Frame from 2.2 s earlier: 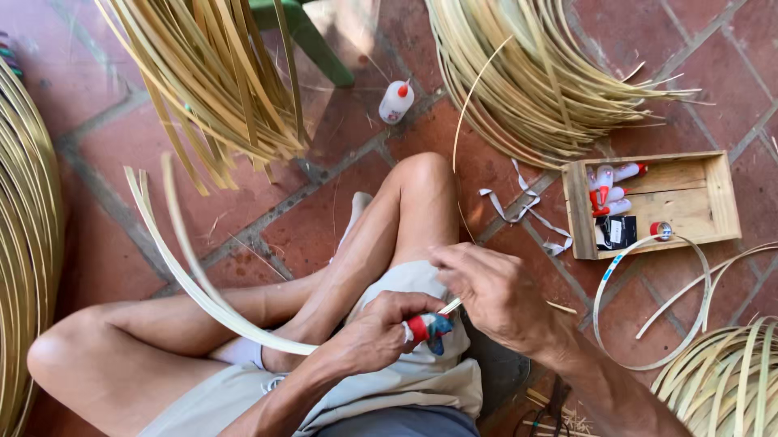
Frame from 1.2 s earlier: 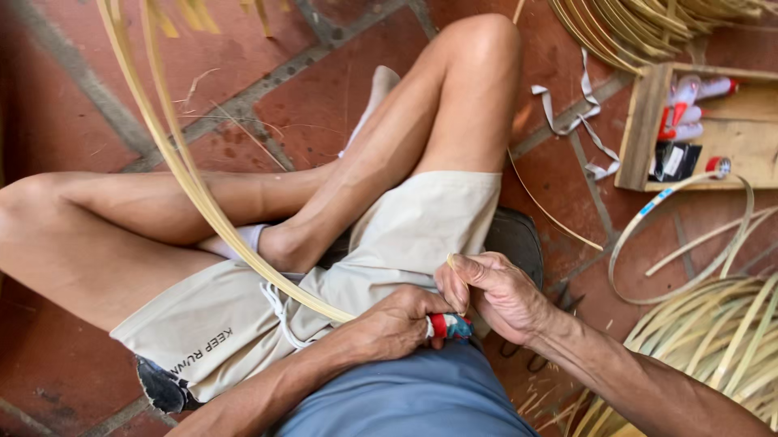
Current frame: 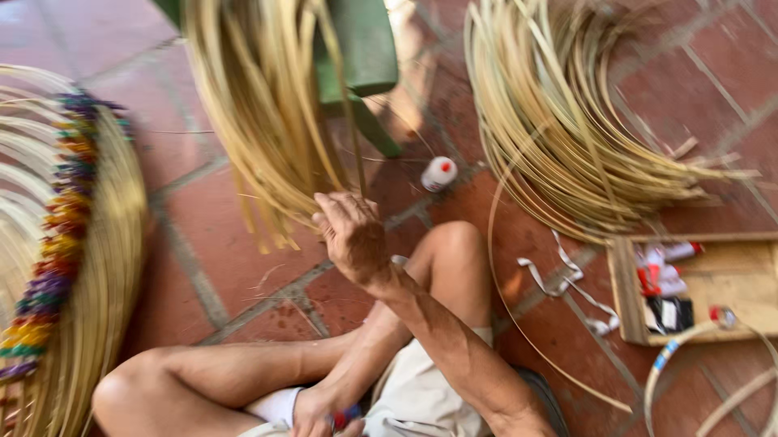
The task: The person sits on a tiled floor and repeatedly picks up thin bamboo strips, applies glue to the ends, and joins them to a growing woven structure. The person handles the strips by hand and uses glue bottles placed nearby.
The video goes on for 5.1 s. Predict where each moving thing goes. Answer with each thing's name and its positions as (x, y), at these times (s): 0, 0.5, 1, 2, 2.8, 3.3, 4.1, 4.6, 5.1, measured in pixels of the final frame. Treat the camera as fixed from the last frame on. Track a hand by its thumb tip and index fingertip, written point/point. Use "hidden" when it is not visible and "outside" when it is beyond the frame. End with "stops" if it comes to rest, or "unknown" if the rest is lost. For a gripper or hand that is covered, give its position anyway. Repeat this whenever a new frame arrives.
single curved bamboo strip: (492, 261) (495, 263) (489, 186) hidden hidden hidden hidden hidden hidden
bunch of thin bamboo strips: hidden hidden hidden hidden (585, 136) (606, 243) (311, 374) (326, 388) (326, 404)
left hand: (374, 415)/(379, 386) (397, 432)/(404, 405) (377, 425)/(384, 391) (375, 410)/(384, 379) (389, 408)/(395, 369) (388, 393)/(394, 368) (398, 365)/(424, 341) (416, 395)/(445, 389) (461, 390)/(486, 389)
right hand: (320, 214)/(324, 197) (525, 321)/(525, 316) (504, 234)/(502, 231) (511, 179)/(516, 181) (598, 203)/(582, 195) (503, 416)/(490, 404) (485, 370)/(492, 345) (523, 331)/(596, 269) (533, 345)/(553, 297)

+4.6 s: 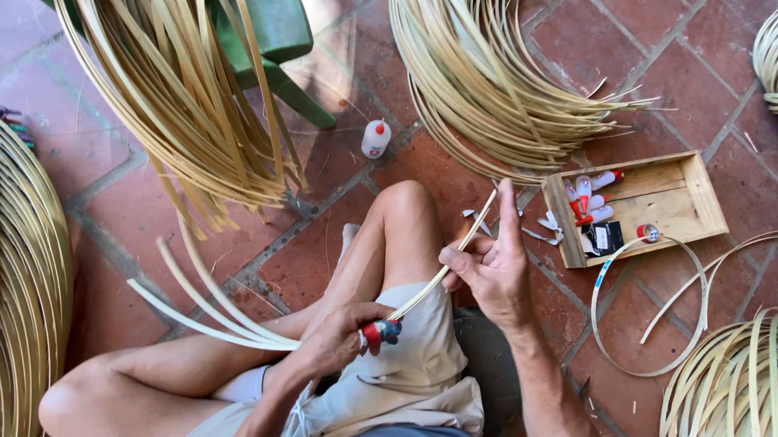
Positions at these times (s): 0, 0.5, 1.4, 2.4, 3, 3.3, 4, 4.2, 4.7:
bunch of thin bamboo strips: (280, 344) (278, 354) (296, 344) (282, 356) (269, 366) (286, 363) hidden hidden hidden
left hand: (374, 340)/(400, 329) (409, 321)/(432, 316) (421, 311)/(444, 303) (448, 340)/(458, 345) (456, 431)/outside (421, 365)/(431, 334) (152, 171)/(176, 148) (131, 187)/(169, 148) (246, 298)/(240, 276)
right hand: (452, 253)/(510, 188) (462, 264)/(474, 218) (487, 266)/(512, 233) (478, 296)/(454, 321) (444, 375)/(463, 414) (480, 258)/(469, 286) (469, 197)/(464, 193) (459, 163)/(464, 153) (440, 160)/(446, 167)

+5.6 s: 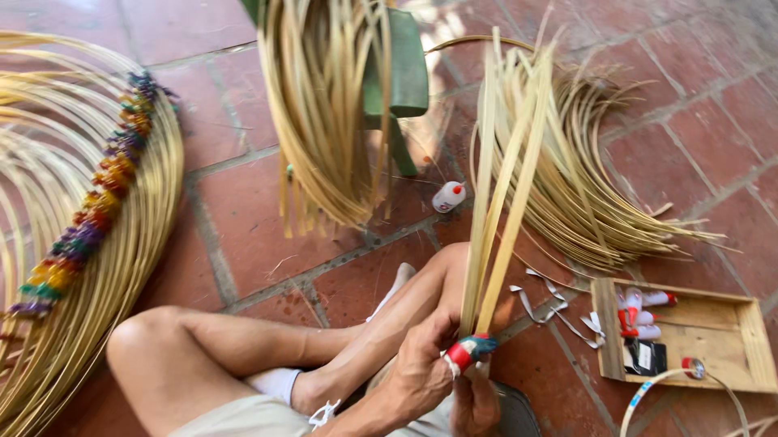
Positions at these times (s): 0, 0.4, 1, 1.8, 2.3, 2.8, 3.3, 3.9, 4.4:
bunch of thin bamboo strips: (496, 218) (265, 279) (276, 334) (325, 351) (314, 354) (318, 356) (295, 373) (307, 387) (279, 248)
left hand: (483, 350)/(482, 329) (327, 311)/(331, 307) (317, 332)/(328, 328) (463, 381)/(484, 380) (473, 396)/(490, 391) (471, 410)/(493, 405) outside outside/(472, 418) (382, 285)/(381, 265)
right hand: (462, 370)/(461, 363) (392, 337)/(390, 329) (408, 333)/(393, 326) (493, 321)/(483, 289) (500, 369)/(495, 350) (537, 371)/(510, 354) (500, 421)/outside (518, 363)/(512, 393) (506, 299)/(490, 302)

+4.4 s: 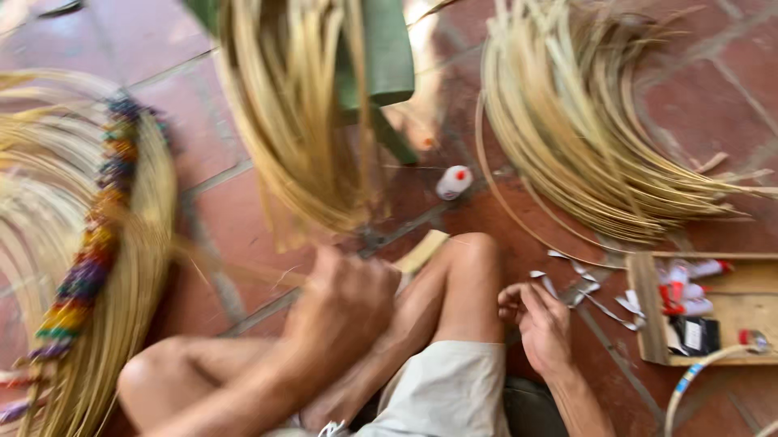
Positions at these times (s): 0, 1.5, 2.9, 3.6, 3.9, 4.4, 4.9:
bunch of thin bamboo strips: hidden (662, 79) (320, 371) (290, 376) (298, 383) (292, 389) (311, 393)
left hand: (378, 297)/(375, 275) (316, 342)/(317, 315) (421, 392)/(454, 383) (462, 427)/(493, 423) outside/(501, 430) outside (468, 427)/(473, 388)
right hand: (528, 287)/(511, 291) (661, 175)/(647, 181) (482, 377)/(497, 370) (601, 389)/(562, 341) (551, 402)/(507, 414) (491, 435)/outside (530, 378)/(534, 339)

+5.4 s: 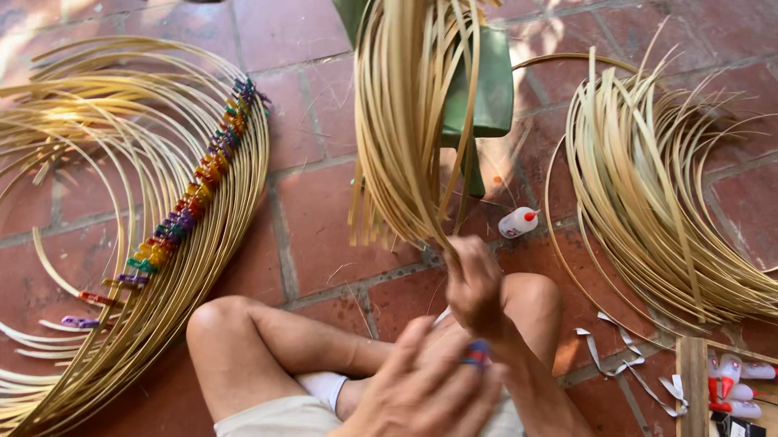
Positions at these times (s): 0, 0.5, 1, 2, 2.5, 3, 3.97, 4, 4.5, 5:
bunch of thin bamboo strips: hidden hidden hidden outside (422, 271) (339, 356) (364, 380) (364, 381) (381, 372) (383, 370)
left hand: (466, 386)/(479, 366) outside outside/(434, 425) (449, 421)/(470, 396) outside (450, 401)/(477, 403) outside outside outside outside
right hand: (449, 263)/(452, 250) (465, 234)/(475, 219) (561, 280)/(611, 264) outside (504, 373)/(502, 351) (511, 407)/(495, 380) (601, 427)/(616, 380) (595, 428)/(614, 384) (607, 431)/(638, 407) (618, 434)/(646, 420)

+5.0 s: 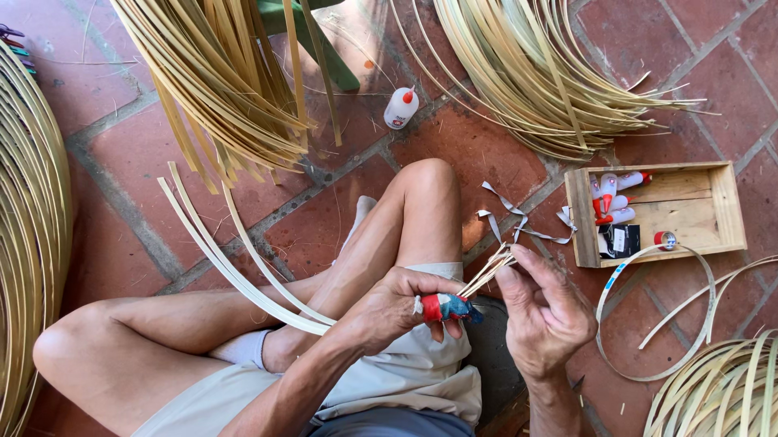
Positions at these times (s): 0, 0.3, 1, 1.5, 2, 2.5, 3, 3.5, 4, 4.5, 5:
bunch of thin bamboo strips: (267, 303) (270, 302) (281, 299) (287, 310) (282, 308) (282, 310) (235, 336) hidden hidden hidden hidden
left hand: (453, 306)/(470, 303) (454, 307)/(469, 303) (458, 317)/(476, 308) (452, 328)/(474, 318) (469, 386)/(488, 378) (480, 407)/(492, 416) (457, 306)/(470, 285) (236, 125)/(263, 108) (197, 195)/(202, 154) (276, 308)/(276, 284) (276, 297)/(275, 268)
right hand: (502, 270)/(521, 248) (507, 276)/(529, 251) (501, 278)/(518, 254) (515, 286)/(501, 260) (490, 321)/(486, 355) (469, 342)/(485, 385) (516, 251)/(491, 256) (478, 174)/(475, 173) (487, 117)/(485, 118) (472, 112)/(484, 107) (522, 39)/(525, 52)

